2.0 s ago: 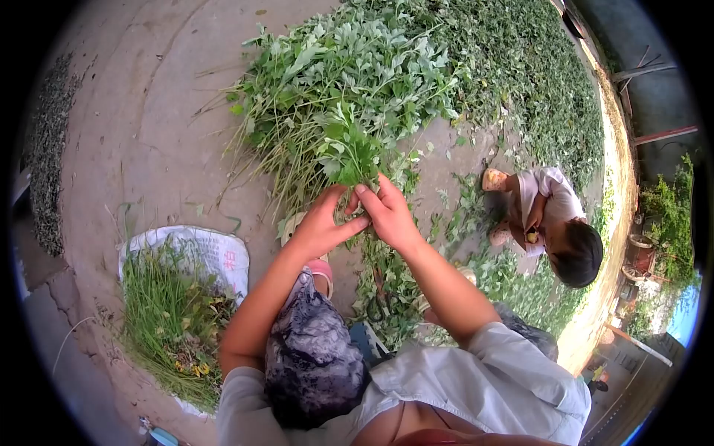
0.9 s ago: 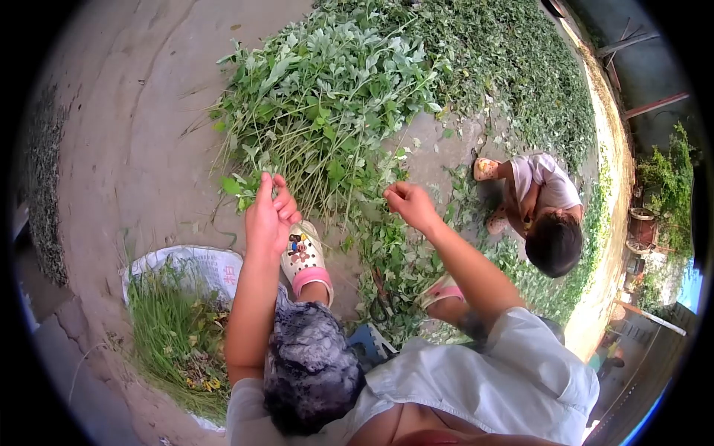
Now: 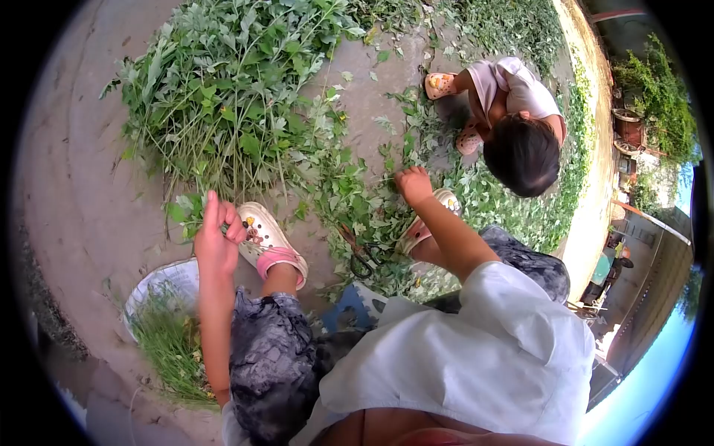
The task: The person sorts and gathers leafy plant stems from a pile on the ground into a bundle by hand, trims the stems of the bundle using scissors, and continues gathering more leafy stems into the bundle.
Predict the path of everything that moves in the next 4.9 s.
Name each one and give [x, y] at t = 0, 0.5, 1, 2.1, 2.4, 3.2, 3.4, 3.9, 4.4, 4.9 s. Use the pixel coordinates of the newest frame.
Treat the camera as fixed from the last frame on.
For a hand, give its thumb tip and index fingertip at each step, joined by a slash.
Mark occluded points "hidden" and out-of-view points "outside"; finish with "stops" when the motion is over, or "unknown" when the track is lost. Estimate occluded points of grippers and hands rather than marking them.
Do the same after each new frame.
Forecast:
bundle of leafy green stems: [199, 215] [223, 213] [175, 238] [95, 169] [131, 131] [122, 218] [146, 195] [175, 231] [137, 228] [148, 212]
left hand: [208, 191]/[221, 217] [244, 199]/[263, 196] [176, 230]/[195, 238] [103, 150]/[120, 153] [140, 112]/[155, 116] [118, 202]/[141, 184] [157, 194]/[172, 168] [170, 213]/[205, 232] [132, 214]/[154, 205] [163, 204]/[169, 219]
right hand: [399, 179]/[402, 179] [299, 223]/[311, 220] [328, 230]/[330, 223] [178, 55]/[186, 60] [148, 80]/[151, 83] [212, 173]/[198, 192] [186, 210]/[189, 207] [245, 243]/[239, 228] [294, 142]/[291, 125] [214, 67]/[207, 66]

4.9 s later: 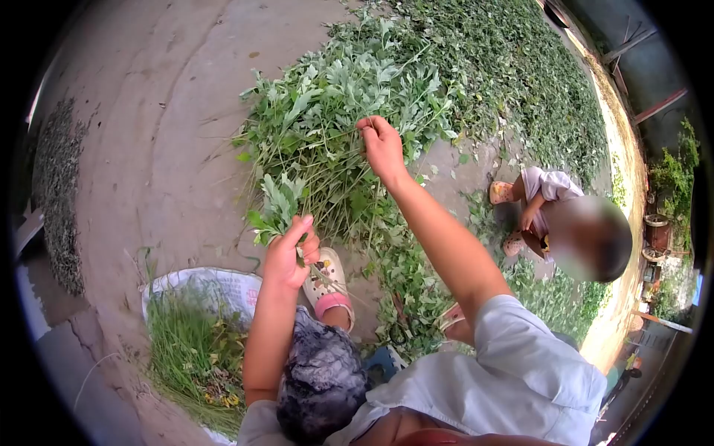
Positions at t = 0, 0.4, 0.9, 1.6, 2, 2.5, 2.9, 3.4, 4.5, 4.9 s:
bundle of leafy green stems: [281, 214] [266, 224] [289, 224] [304, 218] [234, 240] [266, 226] [265, 228] [207, 310] outside [483, 422]
left hand: [299, 214]/[298, 228] [278, 211]/[286, 227] [300, 215]/[312, 227] [332, 225]/[335, 203] [244, 223]/[260, 241] [275, 218]/[287, 234] [270, 218]/[282, 232] [215, 283]/[245, 297] [534, 439]/[530, 405] [513, 413]/[497, 398]
right hand: [366, 130]/[359, 126] [356, 171]/[343, 161] [430, 170]/[422, 167] [341, 240]/[339, 226] [417, 264]/[419, 253] [405, 122]/[404, 134] [361, 158]/[363, 145] [435, 228]/[420, 215] [528, 432]/[534, 420] [483, 408]/[492, 397]

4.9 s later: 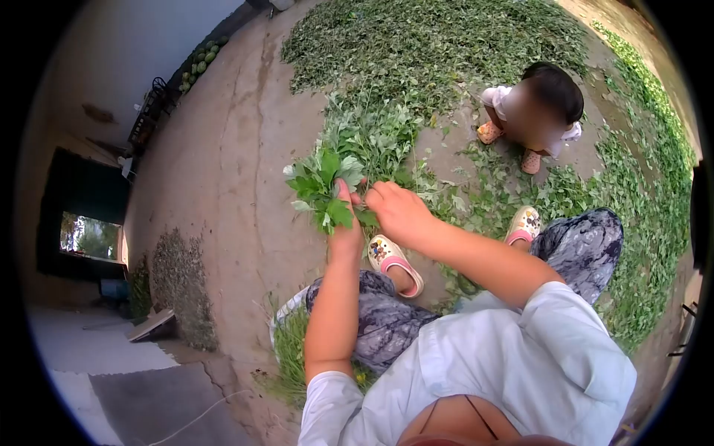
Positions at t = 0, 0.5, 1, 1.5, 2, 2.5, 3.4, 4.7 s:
bundle of leafy green stems: [329, 192] [241, 227] [266, 200] [266, 208] [292, 187] [310, 185] [251, 219] [250, 228]
left hand: [337, 181]/[354, 191] [238, 210]/[256, 222] [264, 197]/[279, 205] [268, 204]/[281, 212] [303, 177]/[310, 194] [326, 191]/[330, 184] [254, 214]/[264, 226] [248, 231]/[263, 234]
right hand: [375, 212]/[378, 204] [516, 203]/[518, 195] [375, 183]/[378, 177] [367, 165]/[368, 162] [363, 161]/[348, 154] [353, 190]/[349, 187] [491, 192]/[493, 185] [357, 141]/[364, 139]

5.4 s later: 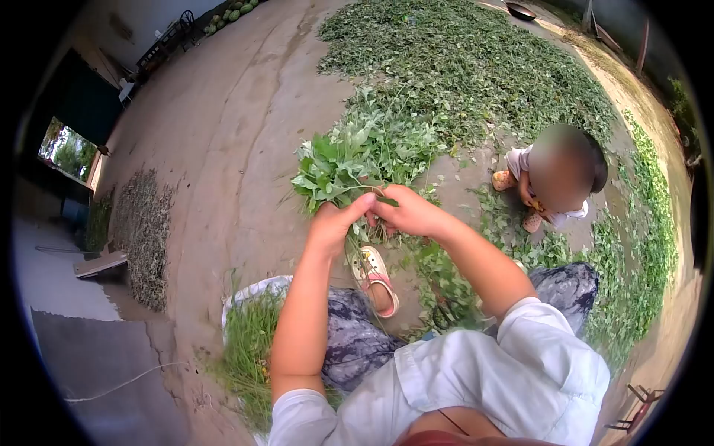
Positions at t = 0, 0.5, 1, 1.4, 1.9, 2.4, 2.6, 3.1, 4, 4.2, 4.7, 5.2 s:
bundle of leafy green stems: [337, 181] [346, 208] [281, 191] [273, 197] [272, 194] [293, 190] [304, 185] [315, 184] [261, 195] [257, 197] [257, 199] [279, 190]
left hand: [370, 197]/[371, 193] [357, 202]/[354, 199] [291, 190]/[299, 208] [280, 195]/[290, 213] [282, 191]/[294, 200] [314, 191]/[317, 187] [330, 190]/[334, 187] [346, 207]/[346, 190] [281, 194]/[294, 197] [274, 197]/[288, 202] [273, 199]/[288, 203] [294, 181]/[309, 178]
right hand: [367, 201]/[364, 205] [405, 224]/[406, 218] [392, 213]/[393, 221] [378, 190]/[382, 195] [378, 184]/[374, 190] [402, 217]/[395, 220] [397, 187]/[390, 182] [353, 206]/[355, 201] [352, 175]/[352, 176] [333, 163]/[335, 164] [361, 161]/[369, 166] [364, 169]/[359, 173]

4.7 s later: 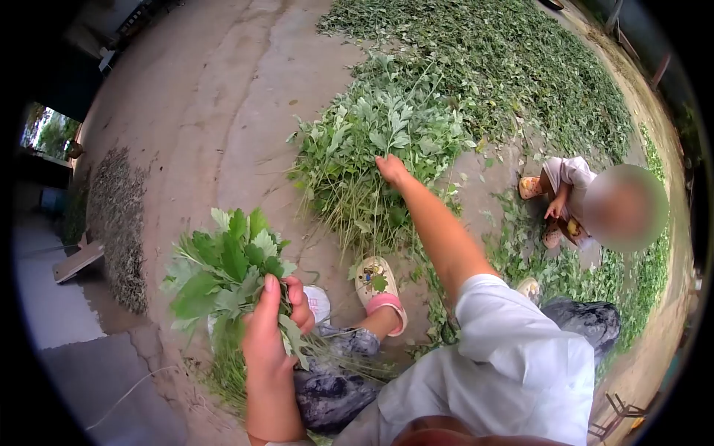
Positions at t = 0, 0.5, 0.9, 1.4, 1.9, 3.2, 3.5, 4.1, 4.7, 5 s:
bundle of leafy green stems: [236, 277] [271, 255] [325, 268] [390, 288] [421, 286] [248, 369] [216, 348] [221, 318] [238, 329] [251, 329]
left hand: [264, 276]/[290, 281] [299, 246]/[322, 229] [371, 263]/[410, 241] [459, 341]/[453, 325] [460, 317]/[461, 292] [271, 373]/[306, 394] [245, 364]/[269, 382] [252, 352]/[267, 367] [252, 333]/[284, 362] [275, 326]/[302, 351]
right hand: [376, 154]/[384, 159] [414, 212]/[400, 210] [491, 297]/[460, 276] [469, 323]/[463, 291] [461, 309]/[465, 298] [381, 221]/[412, 187] [340, 193]/[379, 161] [393, 191]/[414, 166] [445, 247]/[450, 216] [419, 263]/[428, 241]

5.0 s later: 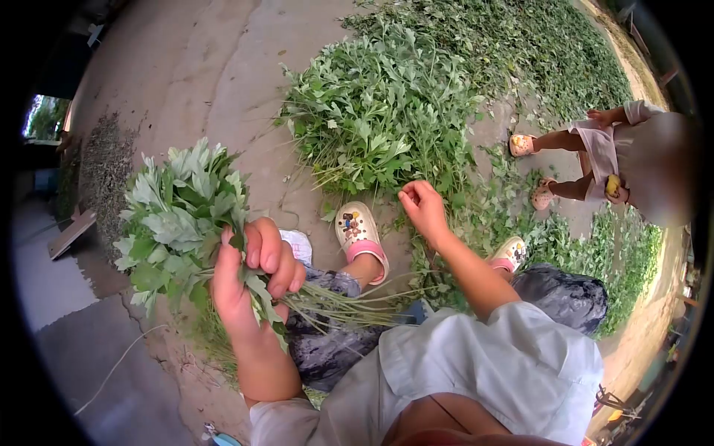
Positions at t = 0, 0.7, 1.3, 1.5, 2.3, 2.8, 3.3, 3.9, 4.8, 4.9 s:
bundle of leafy green stems: [199, 232] [188, 244] [275, 212] [291, 203] [280, 191] [339, 168] [298, 166] [367, 161] [317, 163] [337, 162]
left hand: [222, 231]/[248, 259] [211, 231]/[235, 255] [305, 200]/[318, 226] [329, 196]/[338, 222] [313, 182]/[325, 208] [378, 182]/[377, 187] [335, 161]/[346, 163] [407, 198]/[401, 178] [369, 178]/[358, 173] [384, 184]/[371, 178]
right hand: [398, 202]/[407, 181] [404, 160]/[398, 159] [493, 195]/[486, 203] [482, 180]/[478, 184] [444, 172]/[457, 174] [435, 191]/[428, 187] [445, 165]/[443, 172] [405, 210]/[397, 194] [422, 173]/[422, 189] [417, 165]/[418, 185]

